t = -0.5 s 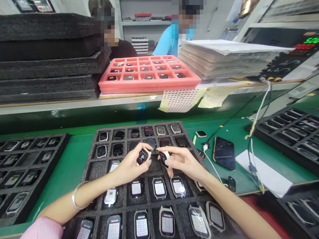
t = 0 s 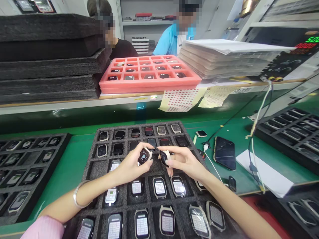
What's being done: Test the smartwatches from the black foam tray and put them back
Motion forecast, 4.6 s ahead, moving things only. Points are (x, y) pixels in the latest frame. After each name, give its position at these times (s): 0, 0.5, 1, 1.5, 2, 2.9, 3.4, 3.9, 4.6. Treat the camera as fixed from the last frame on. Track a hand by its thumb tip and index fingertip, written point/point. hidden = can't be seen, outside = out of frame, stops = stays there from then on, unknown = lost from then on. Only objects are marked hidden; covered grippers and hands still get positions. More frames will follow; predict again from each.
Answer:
right hand: (166, 161)/(157, 148) (165, 162)/(157, 150) (166, 161)/(157, 148) (166, 150)/(159, 143) (166, 153)/(159, 142) (164, 159)/(156, 147) (163, 161)/(154, 148) stops

